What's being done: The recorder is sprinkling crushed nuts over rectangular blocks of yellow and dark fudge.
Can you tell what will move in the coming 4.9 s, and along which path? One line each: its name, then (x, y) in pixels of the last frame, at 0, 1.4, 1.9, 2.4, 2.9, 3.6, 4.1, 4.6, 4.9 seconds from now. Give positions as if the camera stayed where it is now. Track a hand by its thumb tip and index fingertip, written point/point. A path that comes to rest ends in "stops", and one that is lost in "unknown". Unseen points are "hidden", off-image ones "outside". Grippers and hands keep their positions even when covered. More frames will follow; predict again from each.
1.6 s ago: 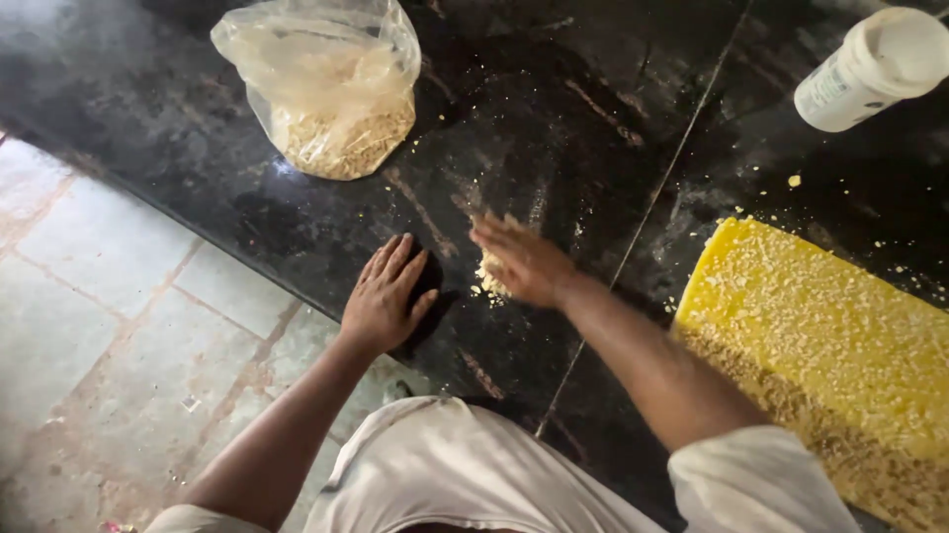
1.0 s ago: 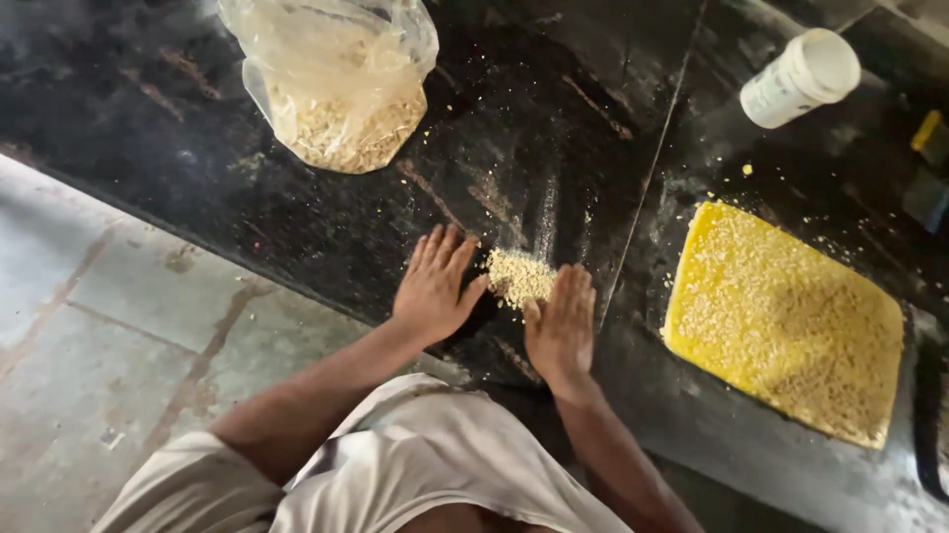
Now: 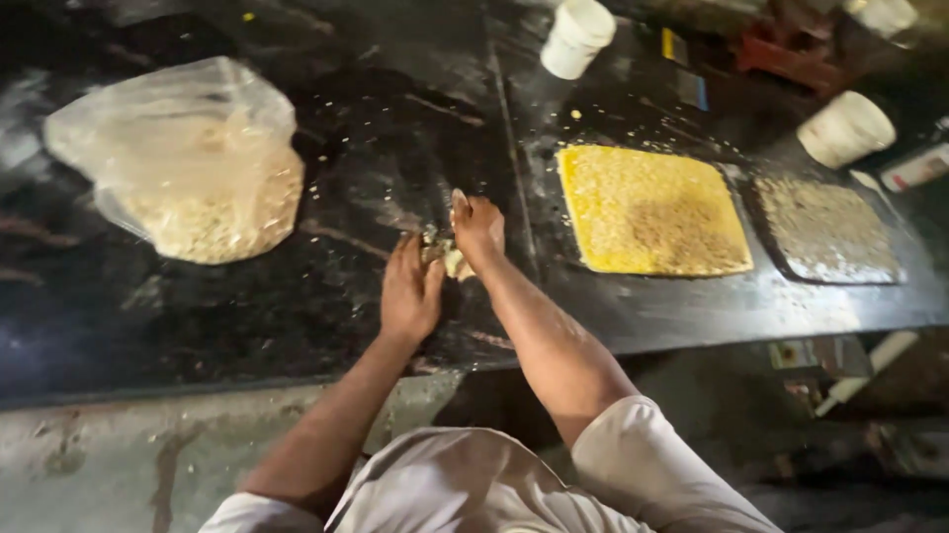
handful of crushed nuts: (454, 255) (913, 246) (916, 248) (919, 250) (922, 252) (922, 253) (899, 251) (871, 248) (851, 248)
left hand: (440, 265)/(416, 235) (662, 336)/(656, 300) (662, 332)/(653, 303) (753, 311)/(748, 300) (706, 333)/(682, 321) (676, 345)/(657, 339) (711, 341)/(702, 332) (745, 328)/(735, 322) (758, 324)/(749, 320)
right hand: (452, 196)/(458, 214) (913, 237)/(900, 250) (869, 216)/(868, 220) (905, 224)/(908, 227) (918, 257)/(909, 258) (921, 257)/(911, 259) (894, 257)/(884, 252) (864, 253)/(856, 254) (846, 251)/(838, 249)

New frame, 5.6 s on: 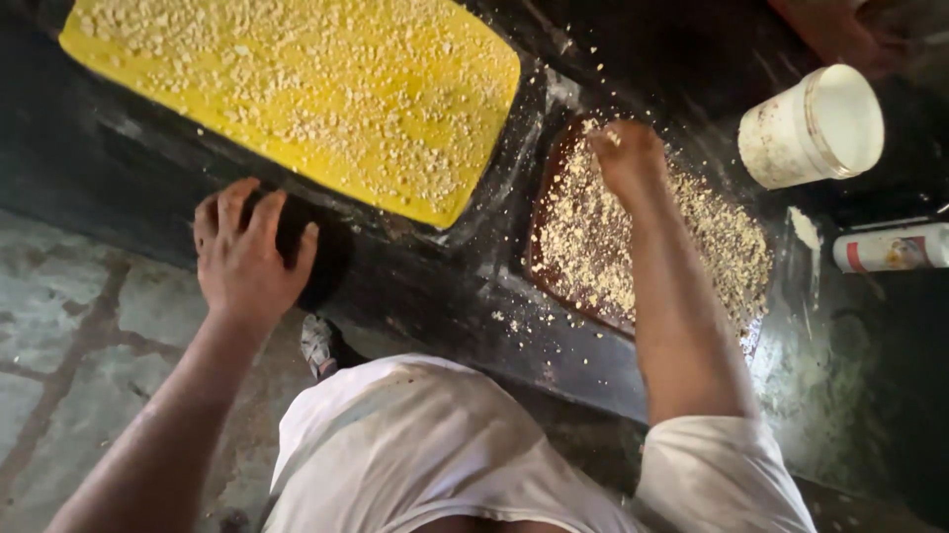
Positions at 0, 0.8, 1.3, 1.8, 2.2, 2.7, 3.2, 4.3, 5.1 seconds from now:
handful of crushed nuts: (609, 138) (716, 176) (783, 200) (754, 194) (731, 168) (669, 151) (635, 116) (734, 181) (782, 230)
left hand: (310, 226)/(281, 194) (307, 215)/(283, 184) (300, 213)/(277, 195) (297, 214)/(272, 194) (301, 216)/(276, 188) (299, 218)/(273, 180) (299, 219)/(273, 179) (302, 212)/(281, 182) (289, 213)/(273, 195)
right hand: (592, 136)/(602, 135) (766, 139)/(767, 150) (761, 200)/(762, 201) (736, 190)/(733, 193) (726, 137)/(712, 151) (653, 147)/(648, 144) (621, 113)/(613, 114) (739, 171)/(721, 175) (796, 223)/(773, 214)

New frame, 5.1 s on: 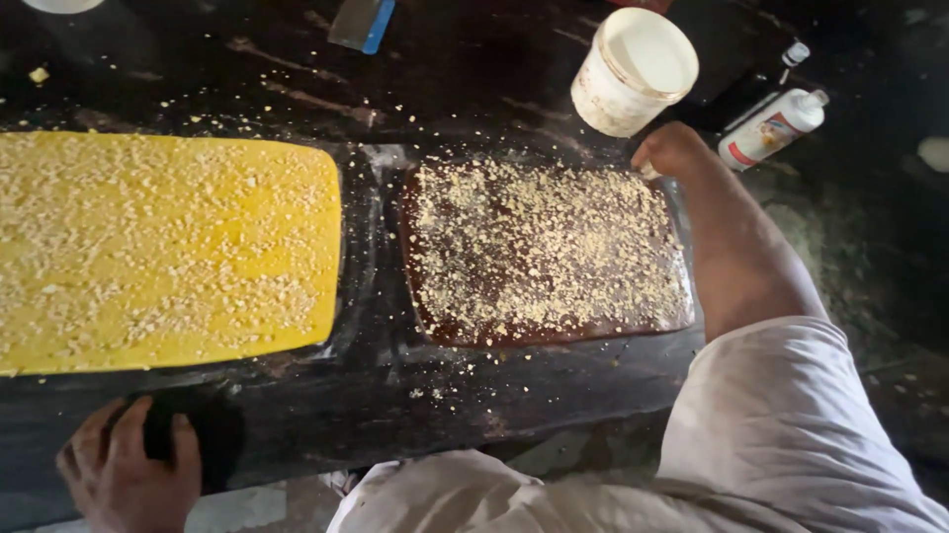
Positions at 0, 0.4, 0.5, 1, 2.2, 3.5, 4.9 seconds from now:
handful of crushed nuts: (648, 169) (663, 167) (665, 171) (678, 189) (705, 273) hidden outside
left hand: (171, 427)/(146, 423) (169, 426)/(143, 420) (171, 425)/(146, 420) (173, 425)/(146, 413) (161, 446)/(139, 441) (196, 439)/(156, 423) outside
right hand: (655, 157)/(633, 159) (676, 156)/(656, 158) (674, 160)/(657, 160) (685, 175)/(677, 179) (712, 265)/(696, 262) (520, 271)/(510, 257) outside

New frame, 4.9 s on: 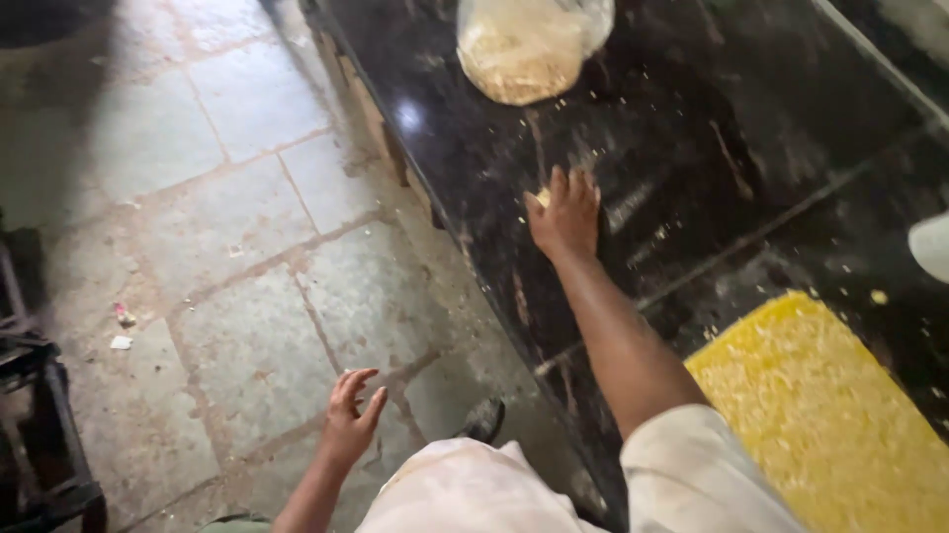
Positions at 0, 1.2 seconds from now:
handful of crushed nuts: (544, 197) outside
left hand: (383, 391)/(374, 371) (380, 335)/(391, 328)
right hand: (527, 196)/(564, 162) (756, 532)/outside

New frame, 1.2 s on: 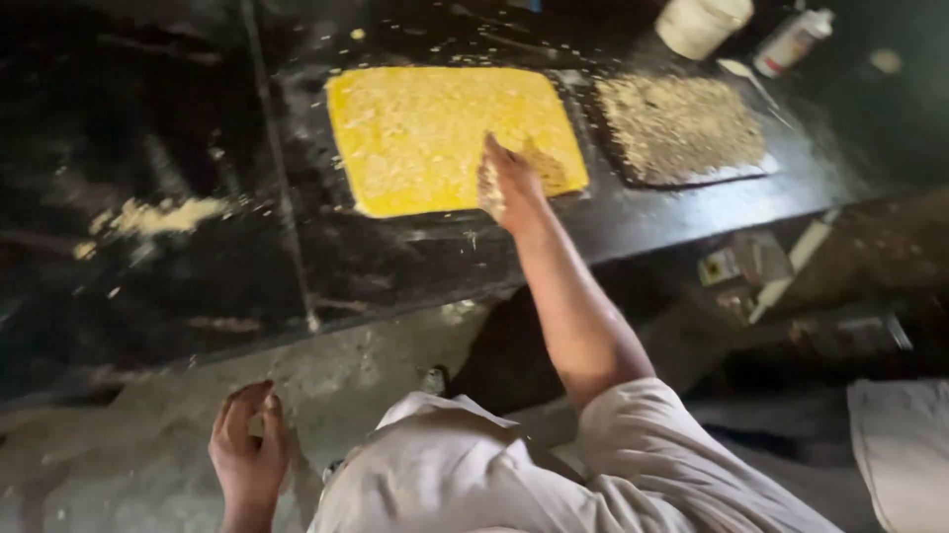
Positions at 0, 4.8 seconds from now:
handful of crushed nuts: (491, 190) (752, 113)
left hand: (270, 400)/(265, 387) (345, 337)/(348, 345)
right hand: (490, 136)/(494, 162) (738, 106)/(733, 109)

